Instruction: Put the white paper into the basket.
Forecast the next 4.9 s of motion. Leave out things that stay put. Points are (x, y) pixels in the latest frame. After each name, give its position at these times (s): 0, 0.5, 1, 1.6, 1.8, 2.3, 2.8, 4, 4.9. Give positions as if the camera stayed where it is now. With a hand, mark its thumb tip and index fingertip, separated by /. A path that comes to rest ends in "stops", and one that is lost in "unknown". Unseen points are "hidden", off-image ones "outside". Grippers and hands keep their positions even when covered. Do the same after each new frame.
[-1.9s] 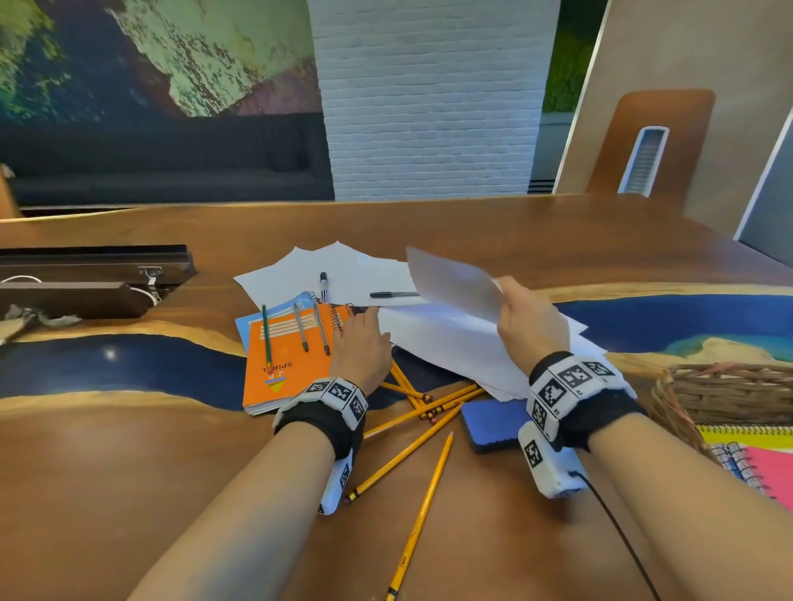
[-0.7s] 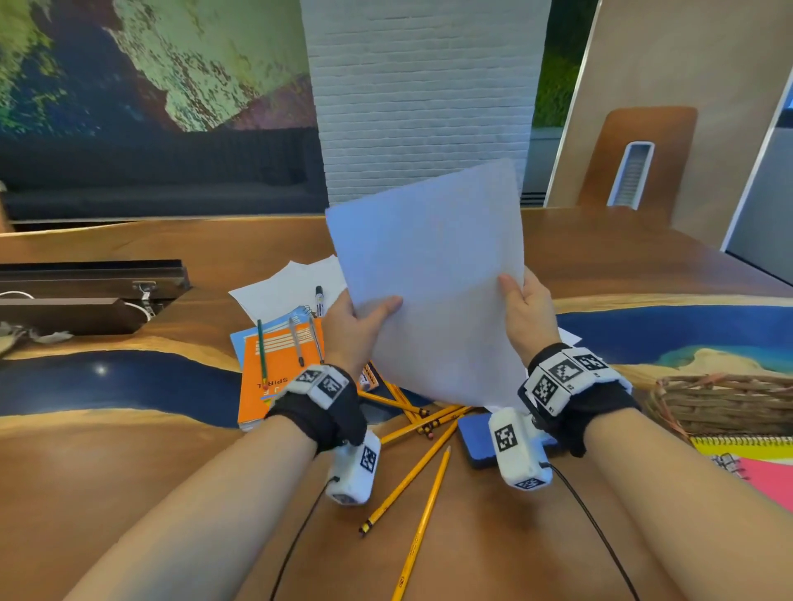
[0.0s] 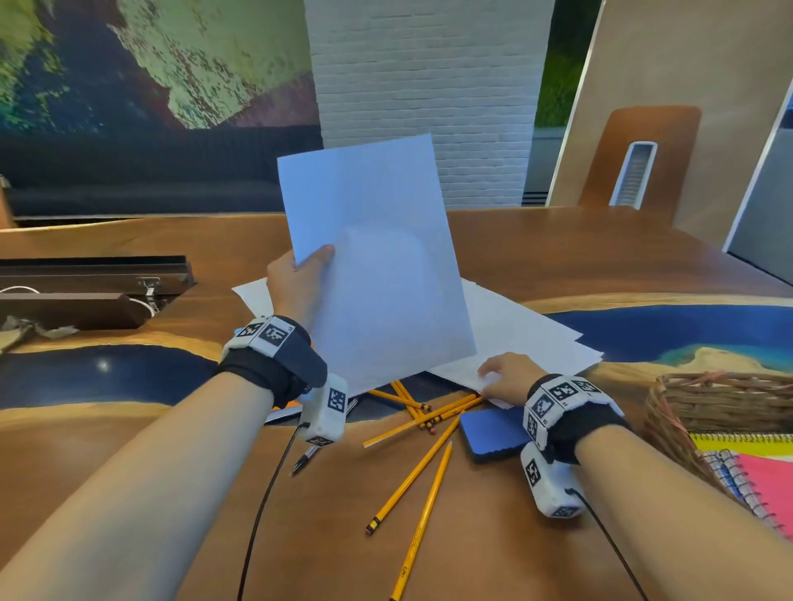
white paper sheet: (375, 263) (425, 302) (559, 236) outside outside outside outside outside outside
left hand: (331, 249)/(332, 252) (377, 266)/(378, 270) (526, 220)/(526, 214) outside outside outside outside outside (438, 354)/(435, 358)
right hand: (481, 387)/(479, 367) (518, 281)/(481, 316) (694, 257)/(694, 250) outside outside outside outside outside (560, 374)/(552, 365)

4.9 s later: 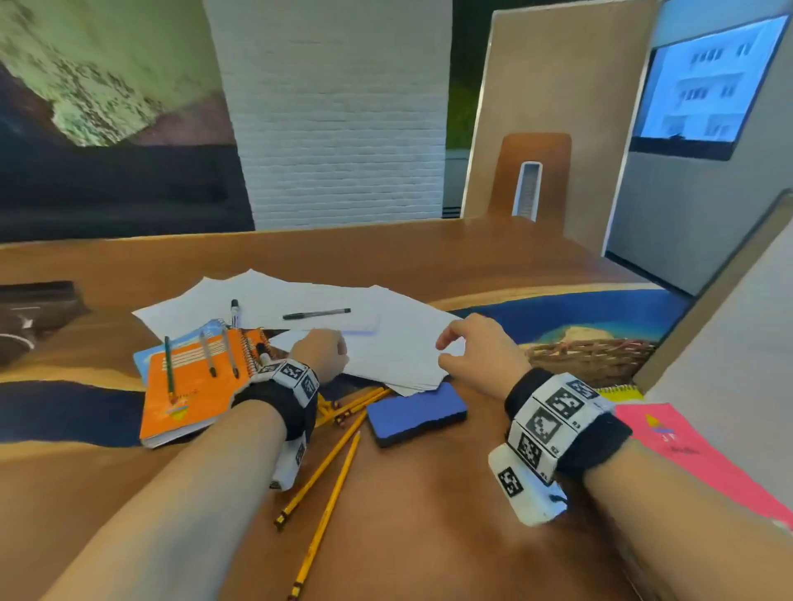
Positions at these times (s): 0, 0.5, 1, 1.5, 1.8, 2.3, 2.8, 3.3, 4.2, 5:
white paper sheet: (325, 309) (325, 309) (325, 309) (325, 309) (325, 309) (372, 342) (402, 365) (431, 261) (605, 238) outside
left hand: (344, 353)/(341, 358) (348, 360)/(349, 360) (353, 362)/(348, 366) (351, 340)/(353, 337) (364, 338)/(359, 336) (352, 321)/(365, 314) (379, 326)/(384, 321) (372, 189)/(373, 204) (545, 220)/(555, 209) (737, 303)/(757, 282)
right hand: (439, 355)/(434, 349) (392, 378)/(395, 365) (404, 368)/(397, 368) (392, 366)/(391, 361) (379, 368)/(387, 359) (389, 358)/(393, 353) (398, 353)/(443, 320) (450, 280)/(474, 286) (707, 257)/(714, 267) outside

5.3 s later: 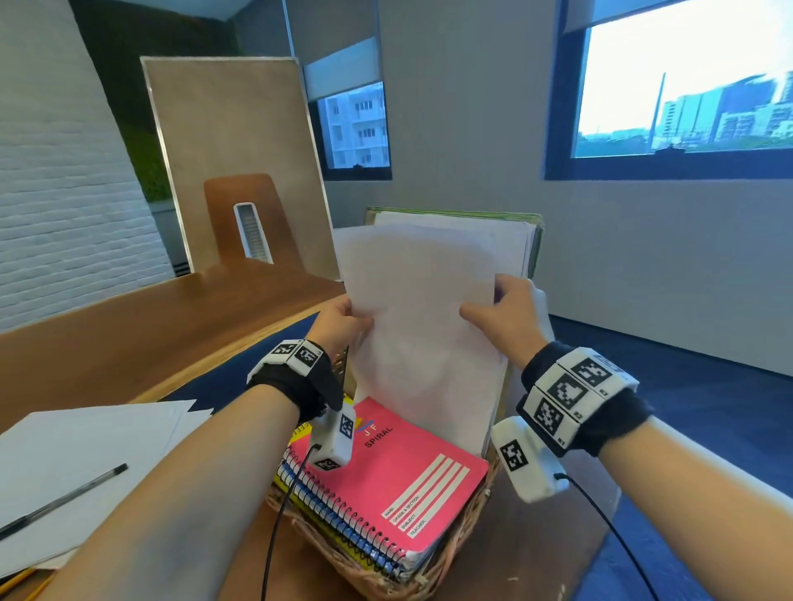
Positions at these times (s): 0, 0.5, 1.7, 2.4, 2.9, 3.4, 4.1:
white paper sheet: (424, 328) (433, 324) (241, 421) stops
left hand: (370, 322)/(376, 303) (380, 339)/(382, 318) (140, 388)/(145, 386) outside outside outside outside
right hand: (460, 304)/(472, 304) (466, 301)/(474, 293) (160, 340)/(141, 318) outside outside outside outside

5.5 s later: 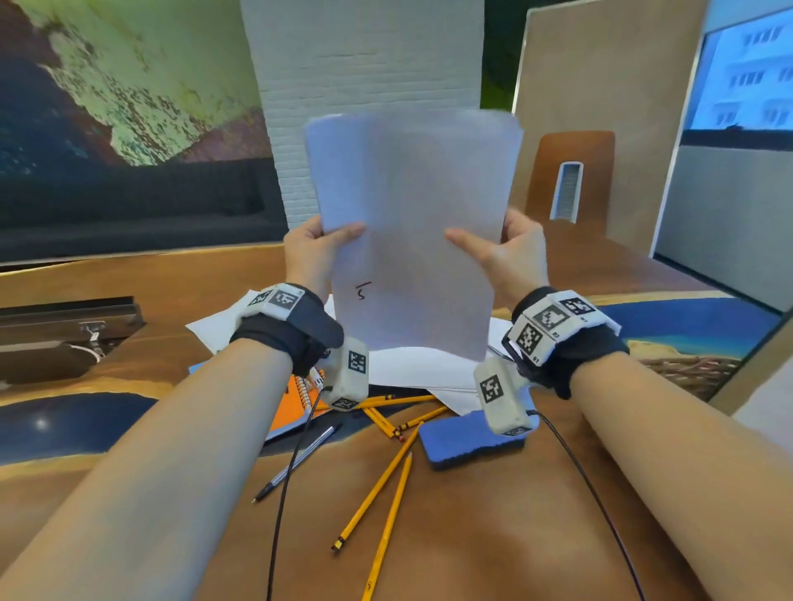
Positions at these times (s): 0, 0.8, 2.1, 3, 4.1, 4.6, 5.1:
stack of white paper: (413, 233) (434, 298) outside outside outside outside outside
left hand: (366, 230)/(357, 222) (410, 313)/(400, 285) (741, 268)/(715, 252) outside outside outside outside
right hand: (445, 231)/(465, 212) (459, 323)/(481, 300) outside outside outside outside outside

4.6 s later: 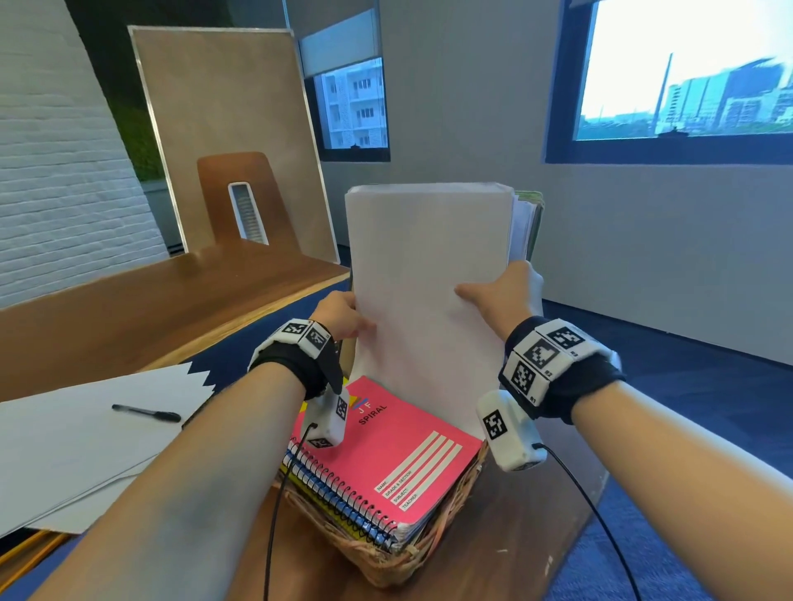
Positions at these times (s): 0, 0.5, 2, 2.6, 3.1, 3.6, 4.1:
stack of white paper: (430, 301) (432, 301) (438, 301) (460, 304) (456, 306) (467, 309) (469, 313)
left hand: (371, 329)/(371, 319) (371, 323)/(369, 312) (387, 212)/(385, 197) (499, 195)/(503, 189) (486, 190)/(482, 190) (533, 210)/(522, 184) (529, 194)/(525, 171)
right hand: (462, 282)/(475, 280) (481, 258)/(510, 212) (525, 188)/(526, 194) (532, 193)/(529, 201) (528, 191)/(525, 200) (539, 210)/(531, 197) (553, 200)/(548, 181)

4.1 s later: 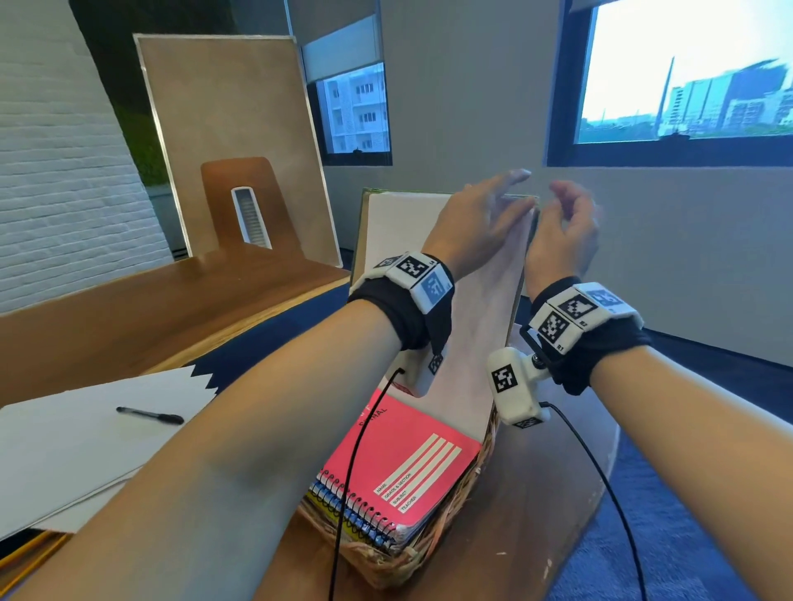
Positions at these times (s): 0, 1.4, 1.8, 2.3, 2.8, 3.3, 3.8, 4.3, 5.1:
white paper sheets: (81, 440) (81, 440) (81, 440) (74, 435) (30, 420) outside outside outside outside
left hand: (527, 198)/(523, 175) outside outside outside outside outside outside outside outside
right hand: (552, 204)/(547, 186) (63, 482)/(69, 478) (36, 520)/(50, 490) (73, 481)/(69, 496) (49, 419)/(36, 415) outside outside outside outside/(4, 333)

